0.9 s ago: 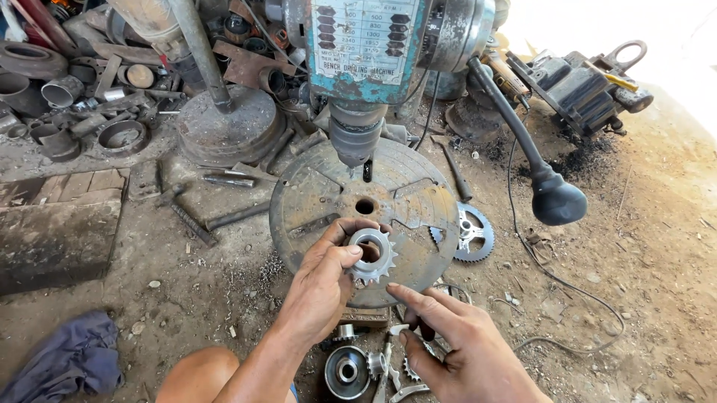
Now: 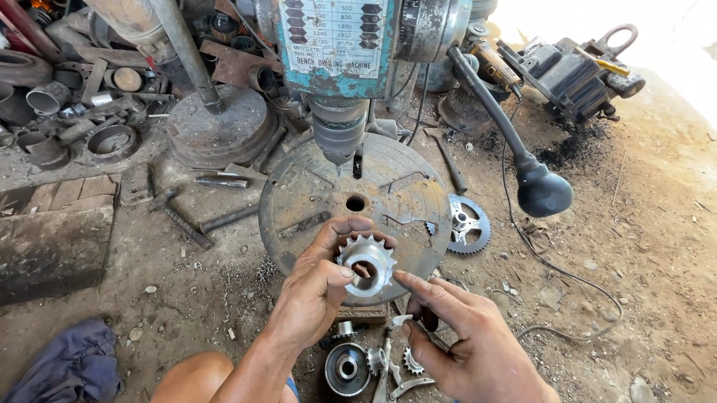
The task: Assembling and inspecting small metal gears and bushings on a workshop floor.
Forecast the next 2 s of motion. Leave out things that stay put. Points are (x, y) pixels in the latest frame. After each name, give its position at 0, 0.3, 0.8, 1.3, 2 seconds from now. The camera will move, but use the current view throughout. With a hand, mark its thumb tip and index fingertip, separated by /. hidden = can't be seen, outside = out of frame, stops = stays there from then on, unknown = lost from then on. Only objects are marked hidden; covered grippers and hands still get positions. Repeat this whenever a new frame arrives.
small silver sprocket with hub: (365, 266) (374, 278) (392, 283) (410, 279) (407, 280)
small white chalk piece: (401, 320) (411, 315) (437, 304) (425, 274) (424, 276)
left hand: (348, 278)/(367, 232) (360, 293)/(383, 242) (384, 302)/(400, 257) (409, 301)/(405, 262) (407, 302)/(407, 265)
right hand: (404, 327)/(392, 270) (414, 322)/(403, 267) (439, 310)/(423, 286) (432, 286)/(427, 267) (432, 287)/(426, 274)

